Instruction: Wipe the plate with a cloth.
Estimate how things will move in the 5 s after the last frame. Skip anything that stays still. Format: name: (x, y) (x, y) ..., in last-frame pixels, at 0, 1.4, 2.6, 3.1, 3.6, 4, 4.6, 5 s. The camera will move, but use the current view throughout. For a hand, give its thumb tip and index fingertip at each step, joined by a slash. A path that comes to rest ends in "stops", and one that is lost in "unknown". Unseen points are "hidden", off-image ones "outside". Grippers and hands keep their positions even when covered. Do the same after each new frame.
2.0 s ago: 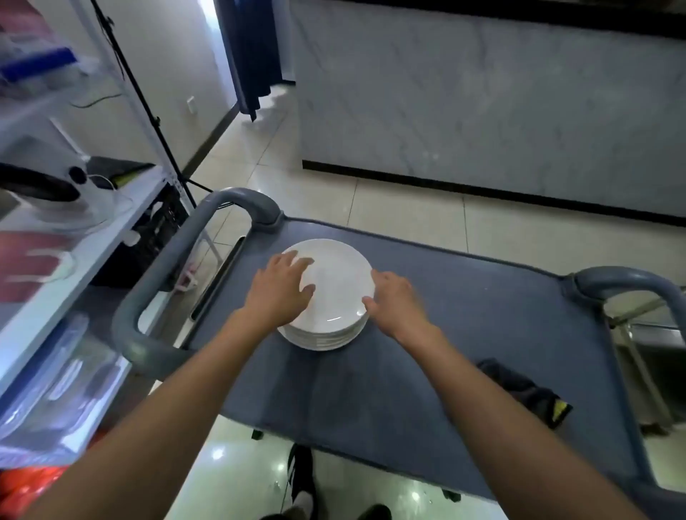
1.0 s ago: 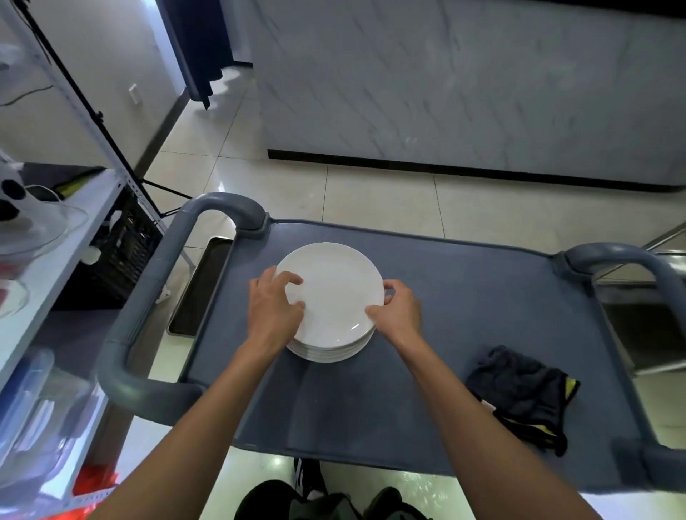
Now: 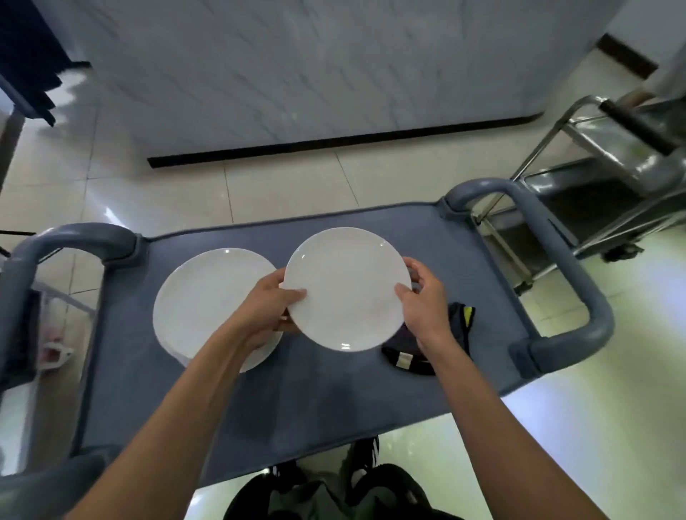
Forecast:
white round plate: (347, 288) (356, 295) (398, 293) (378, 280) (377, 266) (389, 283) (369, 262) (360, 276)
dark grey cloth with yellow patch: (429, 341) (434, 340) (398, 269) (430, 256) (405, 279) (415, 242) (399, 303) (416, 286)
left hand: (303, 291)/(309, 275) (324, 312)/(324, 293) (361, 310)/(360, 282) (345, 305)/(345, 279) (351, 299)/(350, 274) (361, 310)/(357, 281) (343, 296)/(341, 271) (331, 305)/(329, 280)
right hand: (399, 285)/(399, 261) (412, 342)/(408, 314) (379, 284)/(359, 253) (414, 271)/(399, 239) (388, 294)/(372, 260) (394, 255)/(379, 222) (388, 320)/(374, 287) (405, 299)/(392, 268)

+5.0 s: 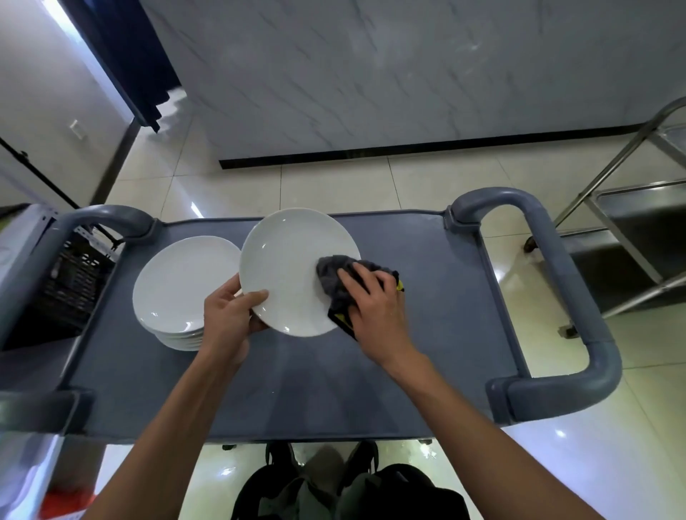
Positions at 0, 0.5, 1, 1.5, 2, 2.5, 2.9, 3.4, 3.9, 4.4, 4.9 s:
white round plate: (300, 272) (333, 296) (320, 306) (300, 277) (336, 295) (331, 293) (323, 284) (325, 282) (315, 288) (316, 275) (306, 261)
dark grey cloth with yellow patch: (356, 291) (317, 273) (346, 251) (354, 281) (375, 252) (366, 265) (368, 266) (370, 268) (373, 283) (373, 290) (381, 293)
left hand: (267, 296)/(267, 272) (295, 316)/(300, 285) (285, 325)/(286, 298) (271, 307)/(267, 279) (299, 310)/(300, 280) (293, 305)/(295, 275) (286, 288)/(289, 263) (282, 290)/(295, 277) (291, 282)/(304, 301) (271, 276)/(281, 266) (264, 265)/(270, 247)
right hand: (356, 304)/(346, 271) (316, 289)/(297, 253) (337, 262)/(323, 228) (345, 284)/(363, 246) (347, 271)/(370, 221) (362, 262)/(377, 220) (367, 267)/(373, 242) (385, 271)/(378, 246) (382, 295)/(368, 271) (392, 293)/(364, 274) (392, 292)/(378, 258)

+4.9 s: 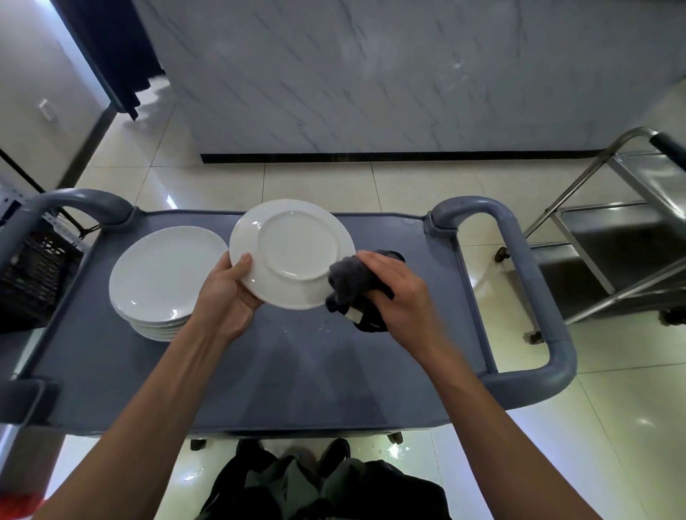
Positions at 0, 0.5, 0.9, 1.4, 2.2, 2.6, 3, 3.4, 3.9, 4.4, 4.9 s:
white round plate: (293, 254) (305, 257) (311, 257) (322, 269) (298, 254) (302, 236) (297, 242) (307, 258) (319, 278) (302, 267) (293, 237)
dark grey cloth with yellow patch: (364, 287) (331, 273) (336, 278) (329, 244) (345, 250) (316, 264) (338, 268) (352, 235) (307, 230) (349, 252) (339, 272)
left hand: (251, 256)/(257, 239) (268, 257)/(275, 246) (274, 257)/(282, 248) (291, 263)/(300, 247) (257, 259)/(265, 247) (264, 246)/(273, 236) (254, 245)/(263, 235) (260, 257)/(272, 245) (284, 267)/(294, 255) (258, 264)/(268, 252) (251, 243)/(257, 228)
right hand: (375, 287)/(363, 253) (321, 280)/(322, 254) (327, 292)/(326, 261) (320, 249)/(315, 219) (348, 245)/(353, 220) (296, 273)/(305, 241) (328, 278)/(330, 248) (359, 236)/(359, 210) (295, 235)/(286, 210) (341, 248)/(349, 219) (335, 270)/(353, 242)

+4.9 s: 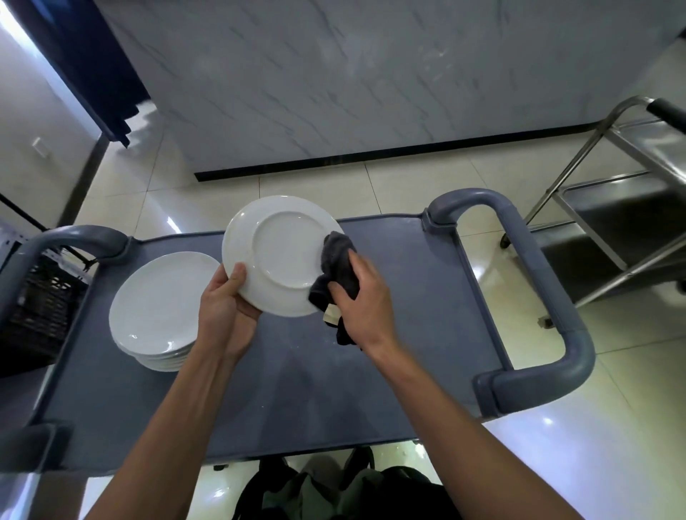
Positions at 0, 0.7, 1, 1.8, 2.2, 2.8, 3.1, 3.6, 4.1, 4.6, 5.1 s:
white round plate: (285, 255) (299, 261) (323, 261) (361, 278) (359, 285) (356, 289) stops
dark grey cloth with yellow patch: (338, 284) (356, 289) (395, 291) (442, 302) (431, 307) (418, 308) (388, 297) (274, 279) (201, 285) (180, 292) (179, 294)
left hand: (244, 265)/(249, 249) (270, 260)/(277, 253) (306, 263)/(305, 274) (352, 314)/(370, 302) (344, 334)/(365, 317) (347, 332)/(366, 319) (322, 324)/(333, 307) (200, 300)/(204, 284) (136, 317)/(118, 307) stops
right hand: (333, 283)/(349, 252) (352, 304)/(342, 277) (389, 303)/(385, 277) (435, 313)/(436, 285) (426, 317)/(424, 291) (412, 318)/(410, 292) (383, 306)/(378, 283) (272, 289)/(265, 265) (202, 296)/(191, 272) (182, 303)/(169, 280) (180, 306)/(168, 282)

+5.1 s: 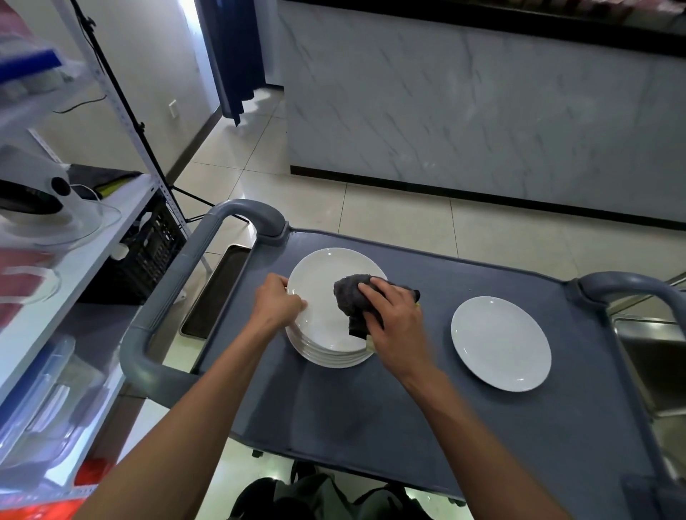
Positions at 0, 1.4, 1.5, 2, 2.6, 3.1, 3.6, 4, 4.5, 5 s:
white round plate: (338, 299) (343, 296) (350, 292) (399, 290) (435, 281) (463, 260) (480, 259) (496, 276) (507, 291) (510, 297)
dark grey cloth with yellow patch: (371, 301) (350, 317) (357, 313) (397, 268) (465, 264) (486, 291) (515, 292) (542, 270) (523, 268) (525, 267)
left hand: (303, 303)/(293, 291) (302, 303)/(312, 281) (306, 301)/(318, 277) (353, 292)/(367, 270) (390, 289)/(399, 264) (425, 276)/(434, 251) (443, 275)/(452, 249) (462, 288)/(468, 258) (476, 299)/(482, 271) (476, 308)/(485, 277)
right hand: (369, 312)/(363, 286) (340, 335)/(330, 305) (349, 332)/(336, 301) (380, 279)/(376, 244) (445, 265)/(449, 236) (465, 295)/(471, 263) (510, 312)/(501, 272) (530, 283)/(528, 251) (515, 279)/(503, 246) (517, 280)/(502, 244)

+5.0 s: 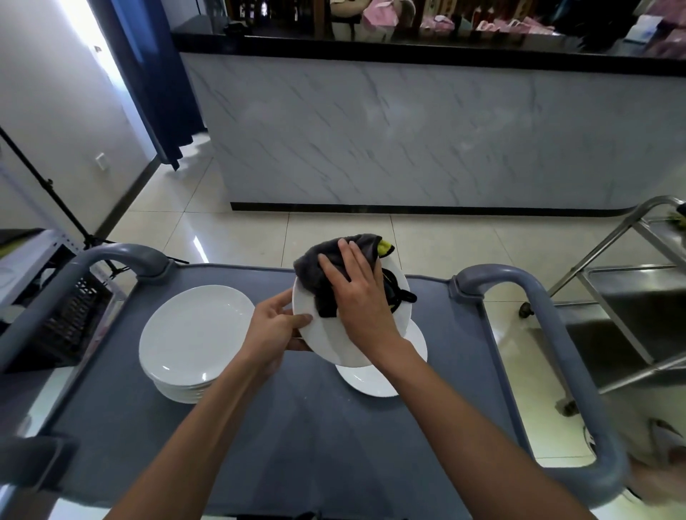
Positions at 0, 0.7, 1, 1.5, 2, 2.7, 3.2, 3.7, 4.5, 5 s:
white round plate: (352, 303) (332, 285) (335, 281) (333, 285) (352, 311) (361, 325) (341, 296) (339, 294) (350, 324) (340, 320)
dark grey cloth with yellow patch: (348, 272) (379, 300) (348, 323) (376, 309) (391, 275) (352, 290) (393, 279) (392, 290) (377, 282) (371, 296)
left hand: (310, 319)/(315, 287) (297, 307)/(288, 271) (301, 307)/(299, 272) (295, 307)/(288, 270) (309, 326)/(310, 287) (317, 331)/(322, 300) (301, 320)/(296, 282) (299, 319)/(294, 281) (306, 326)/(318, 291) (298, 316)/(314, 283)
right hand: (341, 286)/(326, 254) (370, 314)/(359, 278) (343, 341)/(330, 301) (377, 328)/(358, 288) (387, 288)/(373, 250) (343, 303)/(328, 269) (384, 281)/(384, 249) (384, 293)/(385, 262) (372, 285)/(369, 250) (379, 294)/(373, 261)

